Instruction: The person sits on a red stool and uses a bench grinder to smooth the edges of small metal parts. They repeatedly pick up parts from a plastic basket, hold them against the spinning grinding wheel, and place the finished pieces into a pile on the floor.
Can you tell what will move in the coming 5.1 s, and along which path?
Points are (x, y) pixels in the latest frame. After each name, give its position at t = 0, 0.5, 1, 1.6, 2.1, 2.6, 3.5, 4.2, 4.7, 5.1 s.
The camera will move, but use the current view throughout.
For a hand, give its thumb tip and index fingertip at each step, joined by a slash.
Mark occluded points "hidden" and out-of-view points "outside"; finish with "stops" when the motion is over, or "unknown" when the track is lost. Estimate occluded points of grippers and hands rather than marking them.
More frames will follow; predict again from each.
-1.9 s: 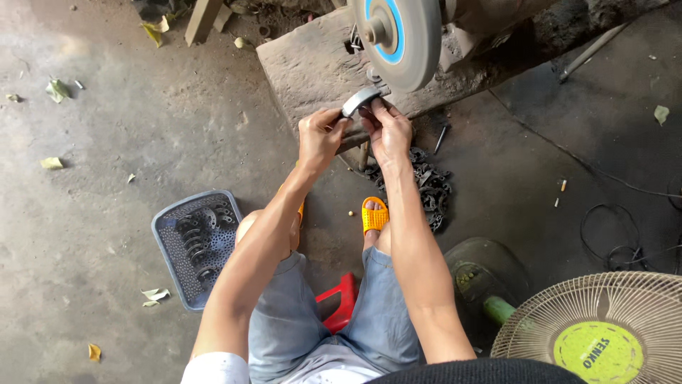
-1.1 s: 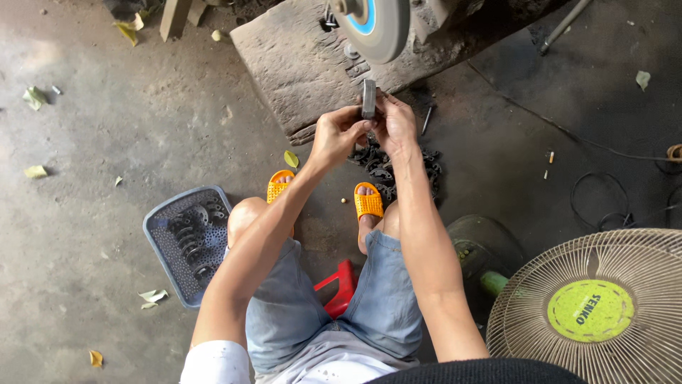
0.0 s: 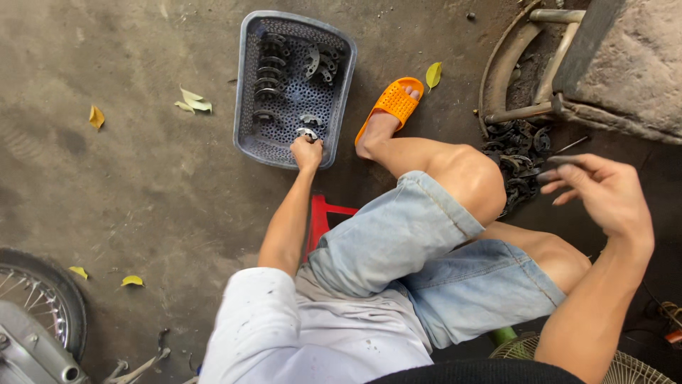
curved metal clutch shoe: (307, 133) (317, 132) hidden hidden hidden hidden (433, 179) stops
curved metal clutch shoe: hidden hidden hidden hidden (596, 234) outside outside outside outside outside
left hand: (320, 141)/(314, 151) (330, 138)/(320, 143) (368, 154)/(363, 150) (458, 134)/(450, 125) (426, 115)/(415, 102) outside outside outside outside outside
right hand: (561, 169)/(550, 168) (574, 199)/(570, 186) (558, 246)/(556, 245) (509, 197)/(499, 199) (602, 234)/(588, 235) outside outside outside outside outside

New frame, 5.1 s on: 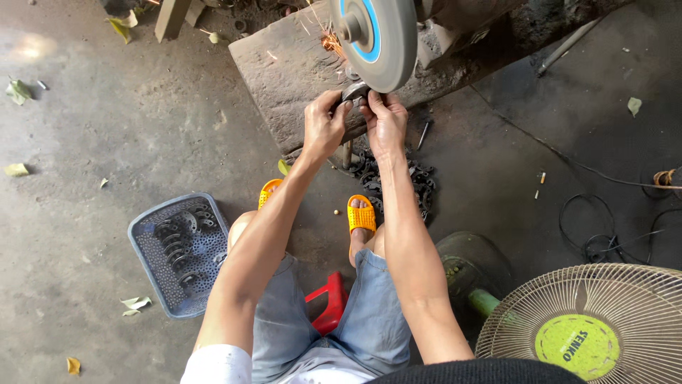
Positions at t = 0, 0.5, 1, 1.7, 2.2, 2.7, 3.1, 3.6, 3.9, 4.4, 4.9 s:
left hand: (351, 101)/(350, 98) (357, 97)/(353, 101) (363, 94)/(359, 96) (356, 107)/(354, 107) (358, 100)/(354, 106) (365, 93)/(360, 94) (366, 95)/(361, 95) (345, 104)/(341, 110) (340, 110)/(340, 101) (344, 108)/(341, 114) (352, 100)/(351, 97)
right hand: (371, 87)/(373, 87) (378, 87)/(380, 86) (385, 91)/(384, 91) (381, 96)/(381, 92) (377, 89)/(377, 88) (384, 90)/(384, 89) (386, 90)/(385, 88) (364, 90)/(364, 89) (359, 98)/(359, 94) (360, 91)/(359, 93) (375, 89)/(374, 90)

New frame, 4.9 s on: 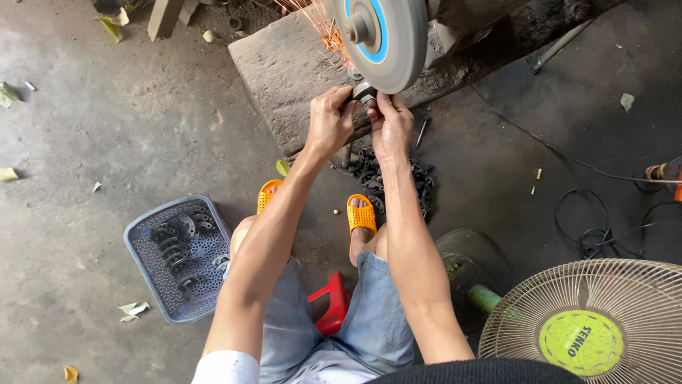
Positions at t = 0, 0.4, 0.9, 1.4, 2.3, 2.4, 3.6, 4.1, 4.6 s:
curved metal clutch shoe: (363, 91) (361, 88) (344, 92) (362, 94) (352, 85) (345, 86) (353, 86) stops
left hand: (357, 101)/(356, 98) (353, 100)/(353, 95) (329, 104)/(328, 98) (354, 109)/(356, 107) (340, 103)/(338, 102) (333, 104)/(331, 102) (343, 105)/(342, 103) (340, 106)/(340, 100) (352, 105)/(350, 102)
right hand: (379, 90)/(378, 90) (378, 89)/(377, 88) (352, 95)/(351, 92) (374, 91)/(372, 93) (361, 86)/(359, 87) (353, 86)/(351, 86) (365, 87)/(364, 87) (364, 94)/(360, 93) (372, 93)/(370, 91)

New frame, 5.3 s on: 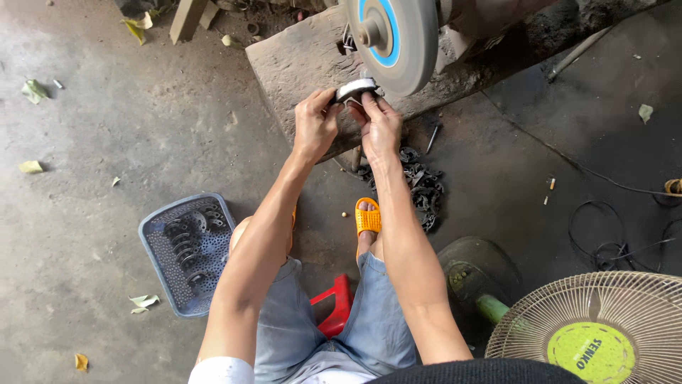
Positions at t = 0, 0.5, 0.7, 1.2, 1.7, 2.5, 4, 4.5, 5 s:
curved metal clutch shoe: (356, 89) (385, 98) (392, 100) (396, 100) (394, 101) (367, 97) (393, 99) (369, 97) (378, 97)
left hand: (341, 103)/(341, 97) (376, 105)/(378, 104) (388, 102)/(387, 106) (391, 100)/(394, 96) (391, 103)/(391, 96) (359, 109)/(356, 98) (395, 97)/(395, 94) (356, 108)/(355, 100) (373, 107)/(374, 106)
right hand: (365, 93)/(365, 90) (401, 100)/(401, 100) (412, 92)/(413, 92) (416, 90)/(415, 89) (415, 92)/(413, 92) (381, 95)/(380, 94) (416, 89)/(413, 88) (380, 99)/(379, 97) (398, 91)/(395, 90)

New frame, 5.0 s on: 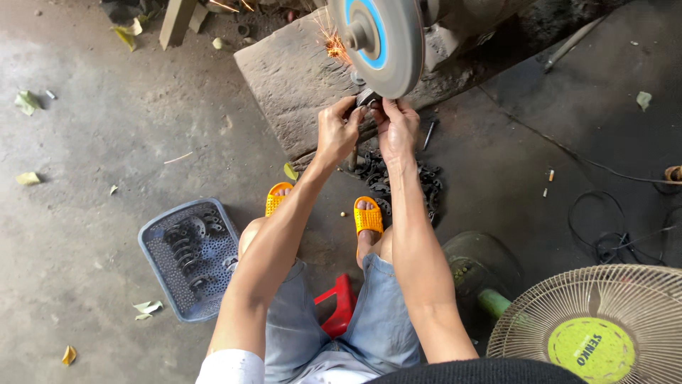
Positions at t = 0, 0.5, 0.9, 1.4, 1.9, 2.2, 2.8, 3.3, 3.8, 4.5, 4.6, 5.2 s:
curved metal clutch shoe: (367, 97) (369, 95) (374, 95) (347, 89) (362, 96) (363, 92) (359, 91) (365, 98) (355, 93) (343, 94) (349, 100) (353, 92)
left hand: (362, 108)/(362, 107) (368, 99)/(368, 94) (374, 94)/(373, 94) (333, 106)/(333, 101) (356, 104)/(357, 106) (360, 98)/(357, 103) (352, 101)/(350, 100) (358, 114)/(358, 108) (348, 107)/(348, 111) (329, 110)/(328, 110) (336, 112)/(336, 106) (340, 114)/(343, 112)
right hand: (387, 91)/(384, 89) (389, 94)/(388, 93) (395, 94)/(394, 94) (358, 91)/(356, 90) (381, 97)/(379, 94) (384, 94)/(381, 92) (377, 92)/(375, 90) (381, 98)/(380, 95) (370, 94)/(369, 92) (353, 95)/(352, 93) (358, 102)/(357, 99) (362, 92)/(359, 93)

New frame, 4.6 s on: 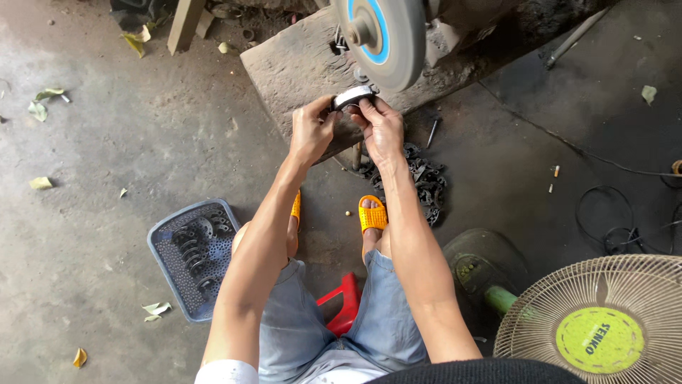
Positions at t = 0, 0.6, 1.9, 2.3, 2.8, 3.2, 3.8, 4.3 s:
curved metal clutch shoe: (353, 96) (356, 88) (363, 93) (362, 89) (362, 88) (339, 94) (372, 89) (371, 88)
left hand: (339, 108)/(340, 101) (344, 110)/(347, 107) (359, 109)/(361, 101) (352, 104)/(354, 98) (358, 97)/(358, 93) (327, 104)/(325, 95) (369, 90)/(367, 93) (366, 87)/(368, 91)
right hand: (361, 98)/(360, 95) (365, 88)/(362, 89) (379, 92)/(378, 92) (376, 88)/(374, 90) (382, 87)/(380, 89) (350, 97)/(351, 95) (391, 91)/(389, 90) (391, 92)/(388, 92)

